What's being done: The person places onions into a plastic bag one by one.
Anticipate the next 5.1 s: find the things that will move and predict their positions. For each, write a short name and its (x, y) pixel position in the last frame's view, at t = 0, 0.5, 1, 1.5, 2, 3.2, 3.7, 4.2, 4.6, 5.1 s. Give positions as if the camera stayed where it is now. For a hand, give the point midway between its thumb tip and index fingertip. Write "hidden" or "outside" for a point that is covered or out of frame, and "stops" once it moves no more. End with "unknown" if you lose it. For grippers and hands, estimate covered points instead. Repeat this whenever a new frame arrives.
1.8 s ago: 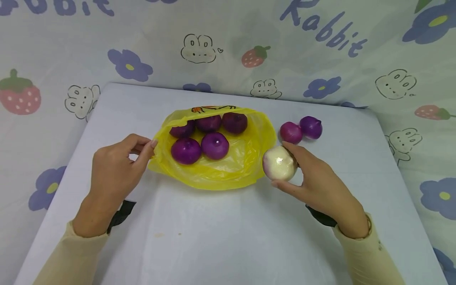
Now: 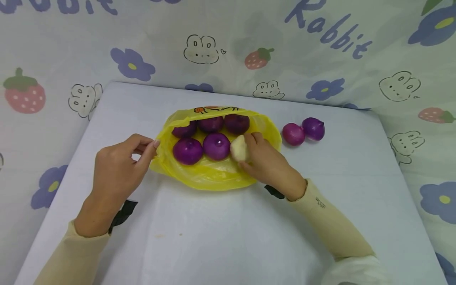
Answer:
right hand: (235, 149) (236, 145) (236, 144) (235, 143) (239, 150) (284, 143) (290, 136) (288, 134) stops

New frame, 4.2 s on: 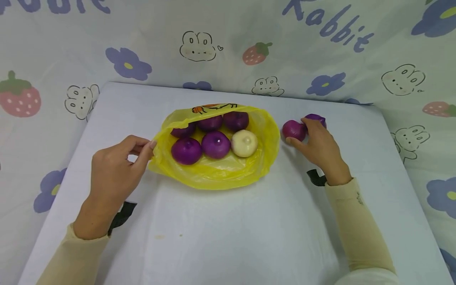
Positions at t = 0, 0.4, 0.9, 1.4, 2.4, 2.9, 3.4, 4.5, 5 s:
magenta onion: (294, 131) (293, 131) (293, 131) (293, 131) (292, 133) (295, 135) (298, 136) (243, 160) (215, 169)
right hand: (289, 131) (288, 131) (287, 132) (285, 130) (283, 134) (287, 134) (288, 138) (232, 163) (204, 172)

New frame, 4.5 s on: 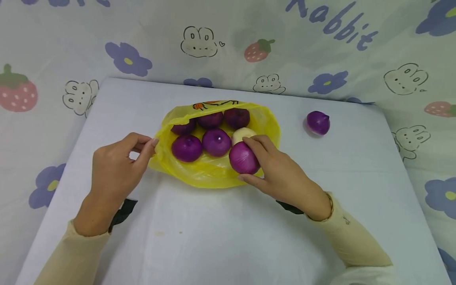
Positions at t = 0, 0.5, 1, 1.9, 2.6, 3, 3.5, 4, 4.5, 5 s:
magenta onion: (244, 158) (216, 168) (206, 170) (201, 173) stops
right hand: (234, 161) (205, 170) (195, 173) (195, 174) (198, 171) (204, 171) (217, 172) (238, 174) (265, 161) (296, 148)

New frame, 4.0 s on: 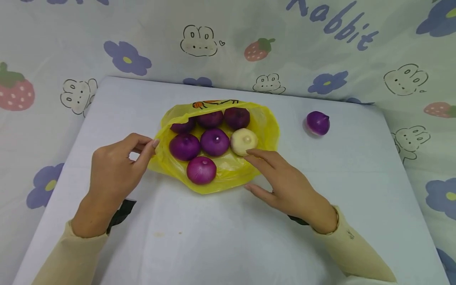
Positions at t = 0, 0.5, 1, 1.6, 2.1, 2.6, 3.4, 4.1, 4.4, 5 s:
dark purple onion: (318, 123) (318, 123) (318, 123) (318, 123) (318, 123) (318, 122) (318, 123) (318, 129) (314, 132) (280, 150)
right hand: (238, 174) (265, 161) (296, 148) (318, 122) (312, 119) (313, 121) (312, 123) (312, 131) (307, 135) (272, 154)

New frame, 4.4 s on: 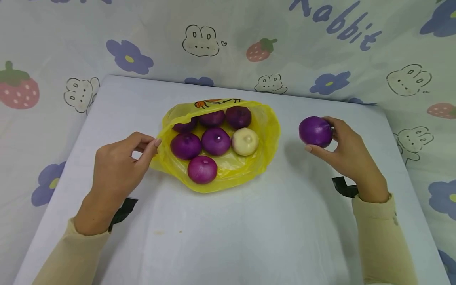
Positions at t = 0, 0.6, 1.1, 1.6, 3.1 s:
dark purple onion: (316, 132) (281, 151) (242, 160) (231, 165) (232, 166)
right hand: (308, 135) (273, 155) (236, 163) (223, 169) (234, 165)

